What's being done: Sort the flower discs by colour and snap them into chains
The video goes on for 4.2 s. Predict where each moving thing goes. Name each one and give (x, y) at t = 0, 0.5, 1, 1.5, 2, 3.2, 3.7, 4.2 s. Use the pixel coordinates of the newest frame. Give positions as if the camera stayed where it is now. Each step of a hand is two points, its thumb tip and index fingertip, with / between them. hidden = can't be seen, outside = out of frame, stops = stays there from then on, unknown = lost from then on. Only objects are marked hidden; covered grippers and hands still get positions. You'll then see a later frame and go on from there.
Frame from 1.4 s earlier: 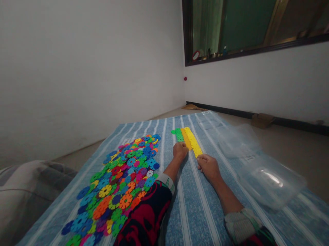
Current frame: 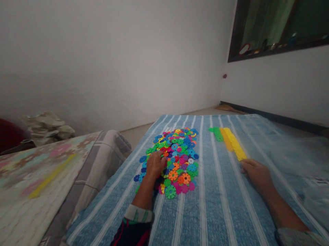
green flower disc: (193, 170) (193, 170) (193, 170) (193, 170) (193, 170) (193, 170) (193, 170) (192, 162)
left hand: (164, 158)/(164, 156) (162, 158)/(163, 158) (170, 158)/(171, 161) (192, 174)/(191, 173) (194, 172)/(189, 166) (193, 172)/(191, 166) (191, 169)/(193, 169) (186, 163)/(188, 165)
right hand: (241, 162)/(240, 164) (242, 162)/(241, 164) (242, 161)/(241, 163) (242, 162)/(241, 163) (242, 161)/(241, 163) (241, 161)/(240, 162) (240, 163)/(238, 164) (200, 166)/(196, 163)

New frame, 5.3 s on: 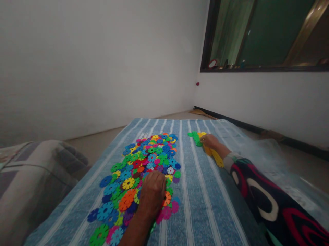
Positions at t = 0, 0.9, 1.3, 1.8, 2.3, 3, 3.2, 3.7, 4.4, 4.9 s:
green flower disc: hidden (168, 183) (167, 176) (193, 147) (199, 145) (200, 147) stops
left hand: (164, 178)/(164, 183) (162, 176)/(165, 178) (163, 174)/(167, 175) (164, 176)/(166, 176) (163, 177)/(165, 178) (166, 181)/(166, 181) (169, 184)/(168, 183) (165, 187)/(163, 181) (164, 191)/(164, 189) (161, 189)/(161, 189)
right hand: (202, 142)/(200, 142) (187, 155)/(184, 153) (169, 175)/(168, 177) (196, 146)/(195, 147) (203, 142)/(202, 143) (192, 155)/(190, 155) (181, 171)/(179, 171) (170, 182)/(167, 181) (172, 183)/(171, 184) (161, 215)/(164, 215)

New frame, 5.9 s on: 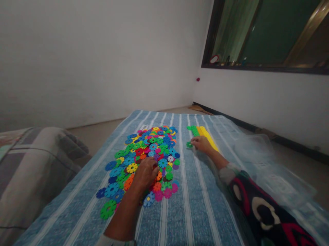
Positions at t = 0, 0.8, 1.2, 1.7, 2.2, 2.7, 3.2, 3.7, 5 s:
green flower disc: (189, 145) (198, 139) stops
green flower disc: hidden hidden hidden hidden hidden (170, 170) (168, 169) (168, 170) (178, 151)
left hand: (157, 167)/(158, 170) (157, 167)/(158, 168) (156, 167)/(158, 169) (167, 173)/(165, 173) (170, 179)/(167, 179) (167, 172)/(166, 176) (163, 169)/(162, 173) (164, 170)/(164, 174) (162, 162)/(162, 166)
right hand: (191, 144)/(189, 145) (201, 137)/(199, 135) (193, 155)/(191, 156) (201, 164)/(199, 167) (201, 164)/(199, 167) (201, 165)/(199, 167) (171, 170)/(169, 171) (172, 168)/(171, 169) (180, 151)/(179, 152)

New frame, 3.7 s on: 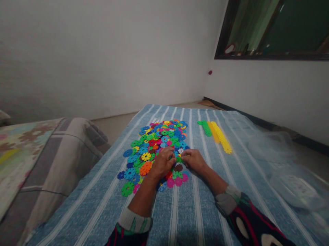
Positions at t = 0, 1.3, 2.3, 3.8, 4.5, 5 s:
green flower disc: (179, 159) (188, 143) (199, 121) stops
green flower disc: (177, 175) (177, 175) (177, 175) (173, 169) (176, 160) (206, 132)
left hand: (175, 159)/(174, 163) (173, 152)/(173, 156) (169, 153)/(169, 155) (168, 153)/(167, 158) stops
right hand: (181, 158)/(181, 160) (190, 144)/(189, 144) (201, 121)/(201, 119) (174, 175)/(179, 170) (175, 158)/(179, 160) (208, 131)/(206, 133)

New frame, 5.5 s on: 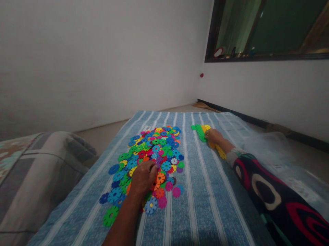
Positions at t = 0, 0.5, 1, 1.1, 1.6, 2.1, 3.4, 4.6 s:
left hand: (156, 166)/(156, 171) (147, 164)/(148, 168) (152, 167)/(153, 170) (148, 166)/(151, 168) (139, 164)/(142, 164) (158, 167)/(158, 168) (163, 171)/(164, 172) (163, 171)/(164, 174)
right hand: (206, 137)/(205, 137) (196, 148)/(195, 148) (189, 174)/(187, 173) (189, 173)/(187, 173) stops

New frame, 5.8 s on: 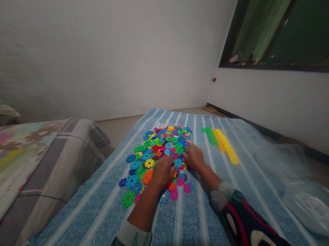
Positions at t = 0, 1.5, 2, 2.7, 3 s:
green flower disc: hidden (191, 163) (191, 162) (205, 137) (203, 127)
right hand: (183, 153)/(185, 152) (190, 163)/(193, 163) (192, 163)/(192, 161) (204, 139)/(204, 138) (205, 129)/(204, 128)

